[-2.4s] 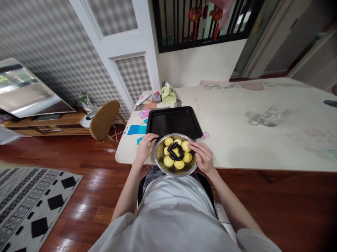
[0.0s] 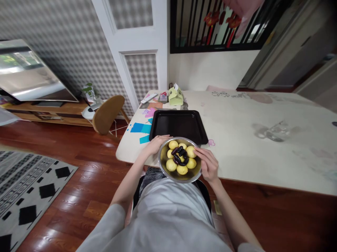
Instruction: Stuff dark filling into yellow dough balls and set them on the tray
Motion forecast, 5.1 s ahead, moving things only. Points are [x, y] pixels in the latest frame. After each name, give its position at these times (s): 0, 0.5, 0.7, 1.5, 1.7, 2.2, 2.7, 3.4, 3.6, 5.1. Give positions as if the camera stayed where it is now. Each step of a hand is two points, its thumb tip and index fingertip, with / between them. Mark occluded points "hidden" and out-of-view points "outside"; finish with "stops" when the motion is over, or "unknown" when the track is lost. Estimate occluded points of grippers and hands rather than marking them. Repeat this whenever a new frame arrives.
left hand: [166, 143]/[174, 140] [172, 145]/[178, 140] [173, 143]/[177, 142] [172, 131]/[176, 129] [172, 136]/[176, 131] [182, 163]/[188, 159] [184, 166]/[187, 160] [186, 152]/[186, 146] [190, 155]/[189, 147] [172, 153]/[176, 151]

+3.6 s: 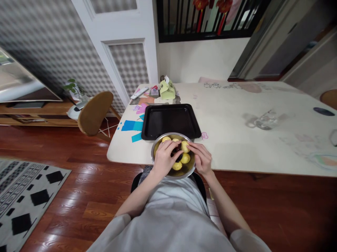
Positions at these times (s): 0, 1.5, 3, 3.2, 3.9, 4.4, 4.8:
handful of dark oblong grapes: [176, 152] [174, 152] [179, 155] [178, 156] [178, 157] [174, 148] [151, 123]
left hand: [184, 150]/[182, 142] [165, 149]/[169, 147] [181, 158]/[183, 150] [181, 159]/[183, 154] [181, 162]/[184, 154] [182, 150]/[180, 145] [158, 122]/[156, 120]

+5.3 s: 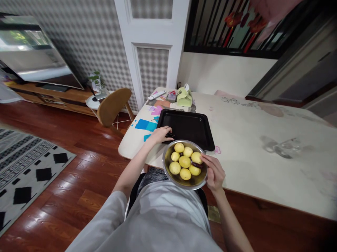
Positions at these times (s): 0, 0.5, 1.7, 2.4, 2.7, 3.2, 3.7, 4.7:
steel bowl: [185, 165] [186, 164] [185, 164] [184, 164] [184, 164] [202, 143] [204, 122] [202, 122]
yellow ball: [185, 174] [186, 174] [186, 175] [186, 174] [184, 174] [202, 153] [203, 131] [206, 132]
yellow ball: [175, 156] hidden hidden [174, 156] [173, 156] [191, 136] [197, 120] [188, 135]
yellow ball: [195, 169] [200, 171] [199, 171] [201, 171] [197, 170] [215, 150] [214, 128] [216, 127]
yellow ball: [175, 167] [175, 169] [174, 167] [174, 167] [173, 167] [189, 145] [195, 127] [196, 127]
yellow ball: [197, 157] [202, 159] [203, 160] [205, 160] [201, 159] [222, 141] [219, 119] [217, 118]
yellow ball: [179, 148] hidden [180, 147] [179, 148] [178, 147] [196, 127] [198, 113] [196, 118]
yellow ball: [188, 152] hidden [189, 152] [190, 152] [188, 152] [206, 133] [208, 114] [203, 113]
yellow ball: [184, 162] [186, 162] [184, 162] [185, 162] [184, 161] [201, 141] [203, 122] [202, 122]
dark oblong grape: [196, 165] [197, 165] hidden [161, 138] [157, 135] hidden hidden hidden
left hand: [173, 140]/[171, 134] [191, 163]/[191, 158] [179, 155]/[183, 154] [169, 135]/[169, 135] [161, 134]/[161, 134] [171, 131]/[173, 125] [200, 136]/[191, 117] [199, 143]/[190, 117]
right hand: [209, 168]/[201, 158] [209, 167]/[200, 158] [208, 162]/[203, 155] [208, 163]/[204, 155] [199, 166]/[198, 168] [218, 149]/[217, 152] [218, 127]/[214, 126] [213, 126]/[218, 118]

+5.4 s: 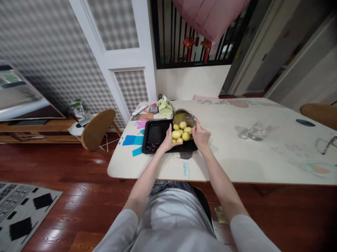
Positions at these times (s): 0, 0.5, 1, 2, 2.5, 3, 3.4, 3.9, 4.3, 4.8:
steel bowl: [185, 122] [188, 121] [195, 122] [169, 167] [171, 169] stops
yellow ball: [186, 137] [188, 144] [188, 144] [188, 144] [187, 145] [189, 144] [180, 167] stops
yellow ball: [188, 130] [187, 137] stops
yellow ball: [183, 125] [168, 128] stops
left hand: [184, 144]/[170, 124] [183, 144]/[174, 127] [182, 140]/[173, 126] [154, 163]/[157, 148] [150, 165]/[156, 156] [153, 169]/[163, 160] [157, 168]/[167, 163] [157, 167]/[167, 163] [162, 149]/[165, 145] [173, 145]/[171, 142]
right hand: [195, 128]/[197, 119] [199, 127]/[198, 117] [210, 125]/[210, 120] [187, 158]/[179, 149] [188, 146]/[187, 141] [191, 148]/[187, 141] [182, 169]/[175, 163] [180, 169]/[176, 162] [186, 170]/[178, 162] [186, 169]/[177, 162]

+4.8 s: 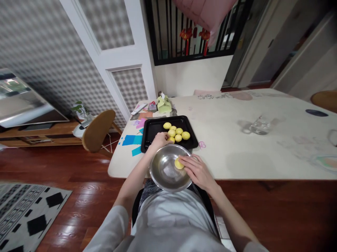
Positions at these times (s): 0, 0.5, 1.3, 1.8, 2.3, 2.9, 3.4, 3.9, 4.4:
yellow ball: [179, 164] [179, 163] [179, 163] [179, 163] [179, 163] [177, 164] [175, 170] [173, 175] [171, 176]
yellow ball: [172, 140] [170, 146] [171, 157] [171, 158] [171, 158] [168, 159] [162, 166] [164, 161] [164, 160]
yellow ball: [186, 136] [186, 136] [186, 136] [186, 136] [185, 136] [173, 152] [172, 156] [172, 160] [173, 160]
left hand: [173, 143]/[170, 140] [172, 149]/[170, 144] [172, 160]/[173, 153] [167, 164]/[169, 160] [166, 163]/[169, 161] [162, 161]/[166, 160] [160, 162]/[164, 161] [164, 166]/[168, 166] [166, 169]/[170, 168]
right hand: [185, 167]/[176, 161] [185, 167]/[176, 161] [185, 166]/[177, 159] [188, 154]/[180, 148] [188, 139]/[183, 133] [175, 158]/[171, 150] [170, 167]/[163, 162] [179, 149]/[175, 147] [182, 144]/[176, 142]

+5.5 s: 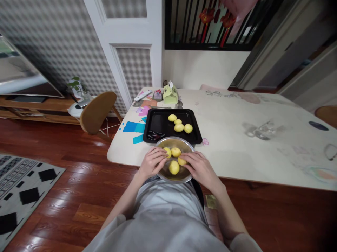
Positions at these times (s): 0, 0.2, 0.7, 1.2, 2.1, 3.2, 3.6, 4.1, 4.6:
yellow ball: [167, 152] [168, 152] [168, 153] [167, 156] [166, 162] [166, 155] [165, 153] stops
yellow ball: [182, 160] [182, 161] [186, 160] [193, 161] [192, 159] stops
left hand: [166, 159]/[171, 161] [166, 159]/[171, 161] [171, 156]/[176, 151] [177, 156]/[182, 156] [172, 153]/[174, 146] [169, 159]/[170, 154] [167, 154]/[170, 147] [170, 153]/[172, 147] [165, 150]/[168, 149]
right hand: [186, 163]/[178, 159] [186, 162]/[178, 157] [194, 153]/[189, 149] [189, 165]/[181, 162] [187, 165]/[179, 155] [187, 167]/[180, 157] [187, 167]/[179, 157] [186, 167]/[179, 157] [181, 166]/[176, 151]

